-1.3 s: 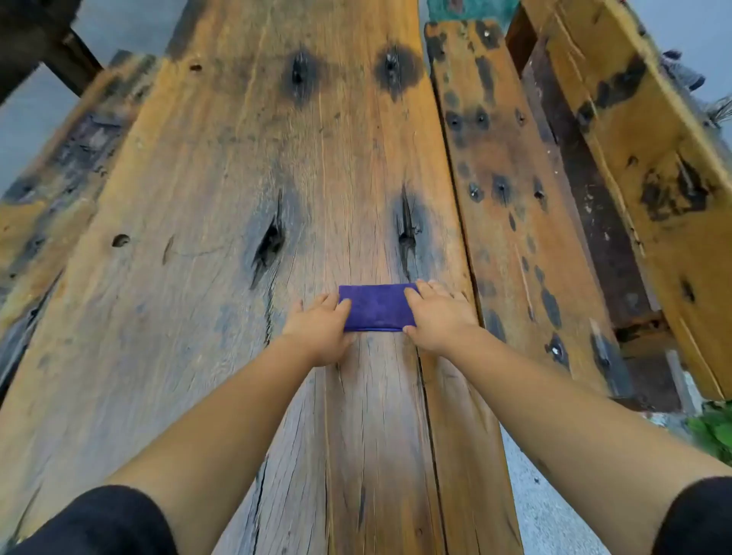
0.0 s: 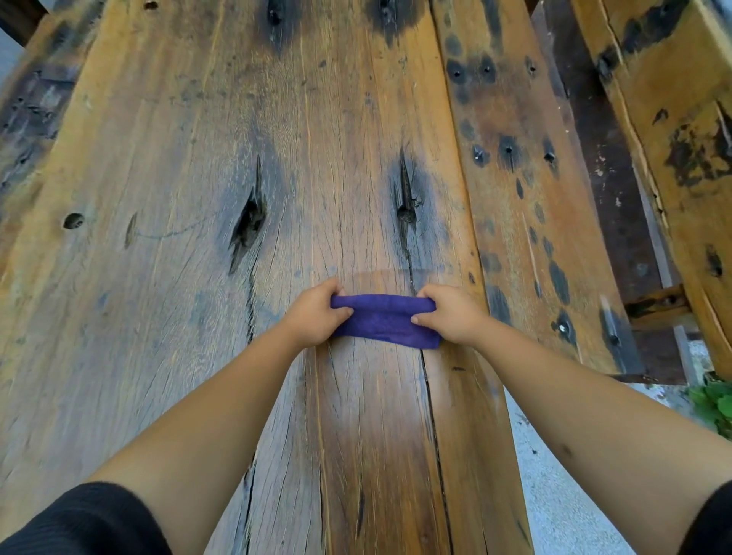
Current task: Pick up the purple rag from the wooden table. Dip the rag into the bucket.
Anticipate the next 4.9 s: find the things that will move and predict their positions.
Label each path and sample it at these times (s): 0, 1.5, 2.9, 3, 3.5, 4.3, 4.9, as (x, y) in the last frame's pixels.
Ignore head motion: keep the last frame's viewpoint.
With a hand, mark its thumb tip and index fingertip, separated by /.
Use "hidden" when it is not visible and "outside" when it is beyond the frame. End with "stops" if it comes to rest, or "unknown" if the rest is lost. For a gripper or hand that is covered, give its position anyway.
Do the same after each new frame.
purple rag: (385, 318) outside outside outside (708, 488) (707, 488) outside
left hand: (346, 310)/(339, 307) outside outside outside (691, 458)/(703, 460) (710, 468)/(728, 475) (681, 476)/(674, 472)
right hand: (414, 317)/(423, 315) outside outside outside (722, 503)/outside (709, 489)/(705, 489) outside

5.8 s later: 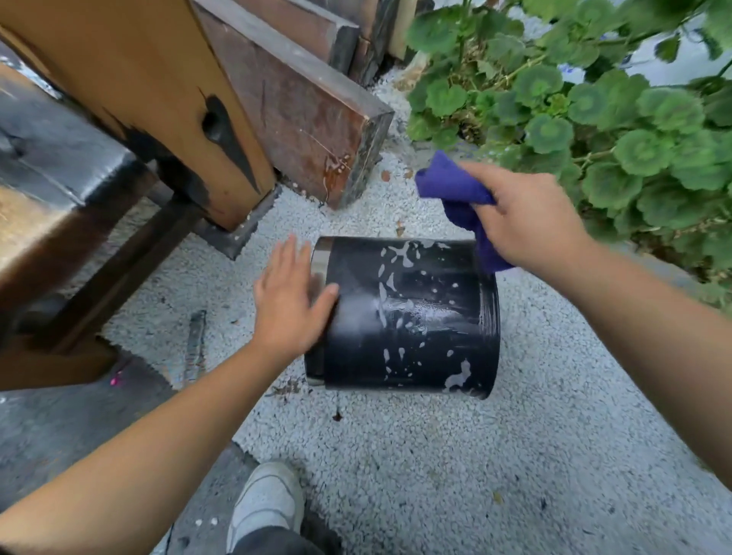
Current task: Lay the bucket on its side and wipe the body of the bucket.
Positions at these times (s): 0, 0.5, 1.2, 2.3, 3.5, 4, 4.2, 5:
purple rag: (463, 204) (392, 250) (452, 252) (412, 281) (457, 292) (454, 254) (451, 256) (455, 229)
black bucket with metal rim: (404, 315) (404, 317) (403, 315) (403, 312) (404, 311) (396, 334) (397, 331) (398, 323)
left hand: (332, 283)/(305, 244) (363, 315)/(337, 263) (359, 307)/(335, 262) (347, 298)/(320, 254) (347, 323)/(324, 274) (335, 274)/(330, 248) (335, 289)/(334, 254) (327, 293)/(321, 259)
right hand: (477, 202)/(453, 166) (351, 289)/(343, 246) (430, 268)/(440, 255) (389, 329)/(379, 275) (459, 322)/(457, 287) (453, 267)/(455, 244) (450, 263)/(451, 251) (455, 221)/(454, 229)

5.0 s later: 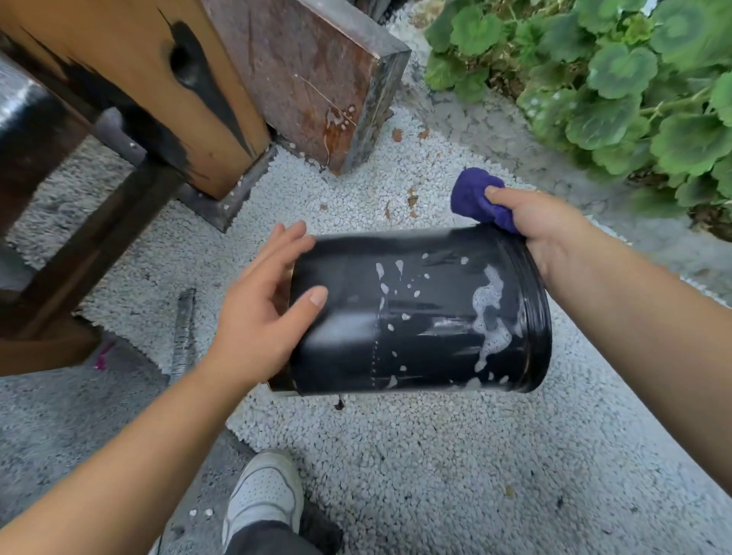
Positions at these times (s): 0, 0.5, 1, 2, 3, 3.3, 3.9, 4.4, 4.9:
purple rag: (480, 199) (475, 211) (373, 236) (390, 246) (491, 197) (496, 185) (416, 142) (388, 222) (451, 219)
black bucket with metal rim: (409, 311) (408, 319) (405, 307) (412, 304) (405, 288) (402, 297) stops
left hand: (324, 281)/(317, 237) (349, 325)/(323, 263) (360, 319)/(302, 228) (304, 231)/(297, 201) (329, 269)/(326, 243) (299, 241)/(309, 214) (326, 273)/(304, 225) (335, 286)/(301, 231) (328, 261)/(302, 226)
right hand: (481, 189)/(479, 199) (476, 202)/(480, 208) (317, 273)/(324, 245) (309, 285)/(313, 243) (503, 199)/(484, 207) (506, 186)/(494, 184) (429, 149)/(410, 158) (375, 238)/(382, 213) (438, 232)/(441, 216)

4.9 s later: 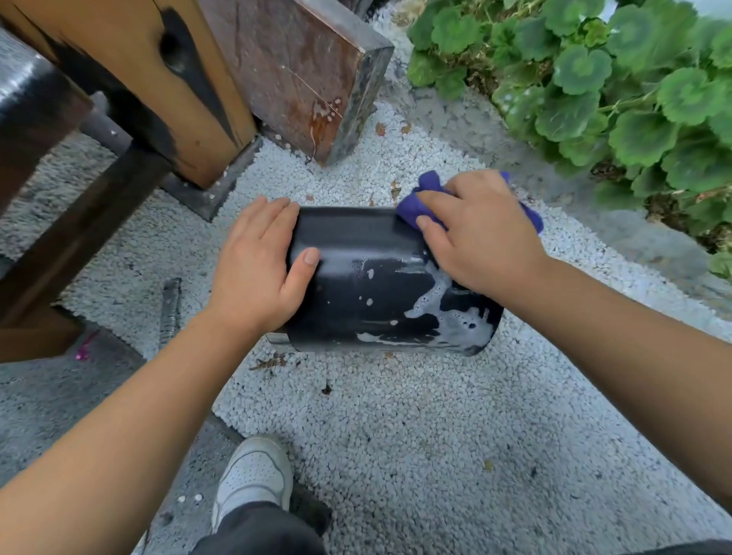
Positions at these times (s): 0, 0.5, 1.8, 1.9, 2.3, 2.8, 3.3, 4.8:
purple rag: (432, 204) (373, 209) (493, 204) (494, 203) (368, 170) (387, 217) (369, 209) (358, 221)
black bucket with metal rim: (385, 280) (385, 278) (389, 305) (390, 302) (387, 298) (386, 300) (386, 301) (390, 280)
left hand: (318, 241)/(292, 211) (315, 234)/(293, 208) (298, 236)/(301, 222) (317, 265)/(303, 227) (321, 262)/(299, 215) (329, 265)/(295, 218) (328, 260)/(298, 223) (329, 272)/(304, 218)
right hand: (421, 215)/(423, 202) (360, 228)/(361, 205) (495, 192)/(493, 198) (499, 191)/(496, 192) (363, 183)/(354, 176) (385, 229)/(387, 211) (364, 221)/(372, 215) (353, 248)/(356, 215)

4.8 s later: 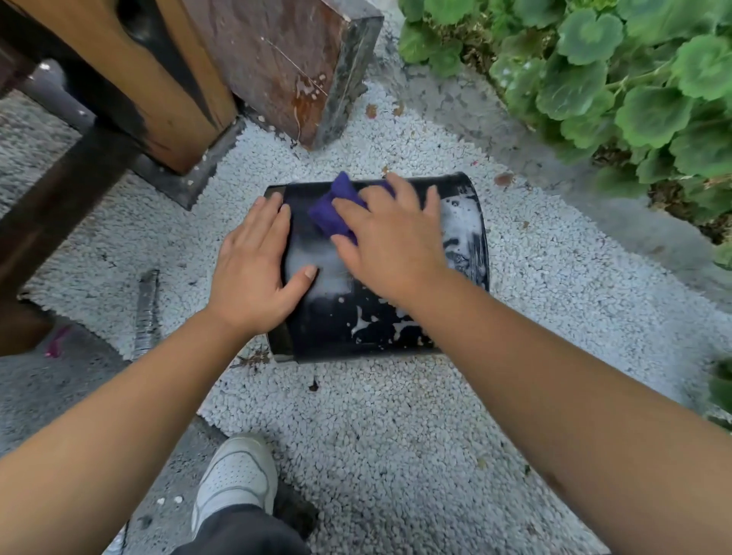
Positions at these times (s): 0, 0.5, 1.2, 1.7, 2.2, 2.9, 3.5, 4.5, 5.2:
purple rag: (343, 208) (481, 180) (321, 229) (488, 194) (314, 245) (526, 239) (481, 217) (557, 257) (544, 258)
black bucket with metal rim: (377, 272) (376, 270) (378, 267) (375, 266) (377, 264) (372, 267) (372, 267) (396, 314) (411, 325)
left hand: (311, 263)/(284, 205) (315, 260)/(285, 202) (289, 243)/(284, 208) (295, 242)/(282, 201) (298, 268)/(279, 231) (303, 274)/(274, 222) (315, 310)/(276, 246) (279, 249)/(299, 235) (345, 360)/(320, 275)
right hand: (337, 237)/(341, 201) (487, 196)/(498, 204) (321, 263)/(324, 235) (484, 206)/(485, 194) (307, 281)/(305, 249) (515, 235)/(515, 209) (488, 223)/(465, 210) (544, 231)/(529, 235) (533, 234)/(518, 229)

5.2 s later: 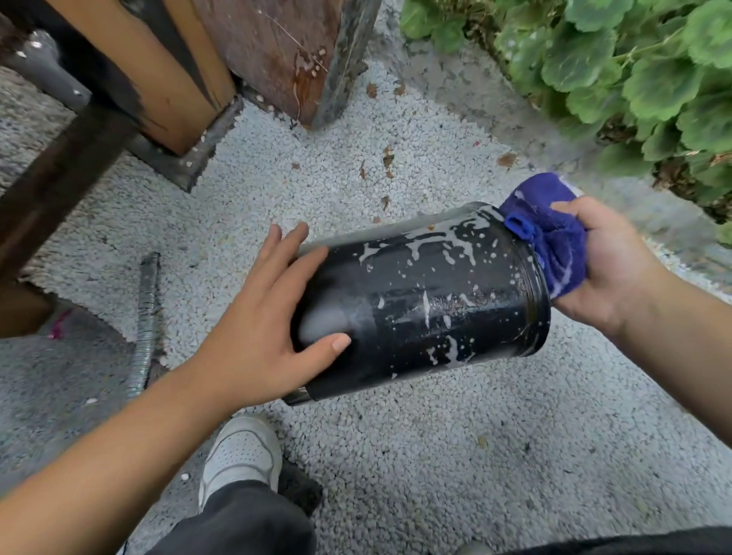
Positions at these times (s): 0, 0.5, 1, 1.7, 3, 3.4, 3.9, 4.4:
purple rag: (549, 232) (543, 261) (549, 133) (439, 208) (464, 206) (509, 207) (522, 210) (434, 153)
black bucket with metal rim: (414, 300) (384, 294) (391, 281) (388, 294) (390, 281) (388, 280) (391, 263) (383, 241)
left hand: (349, 333)/(323, 251) (282, 253)/(278, 200) (329, 299)/(292, 235) (334, 316)/(284, 254) (332, 282)/(290, 235) (333, 276)/(291, 230) (329, 229)/(299, 189) (332, 233)/(297, 173)
right hand: (538, 209)/(522, 203) (526, 228)/(533, 228) (544, 106)/(544, 102) (429, 218)/(446, 226) (478, 225)/(456, 222) (506, 197)/(517, 212) (521, 211)/(496, 218) (433, 167)/(427, 154)

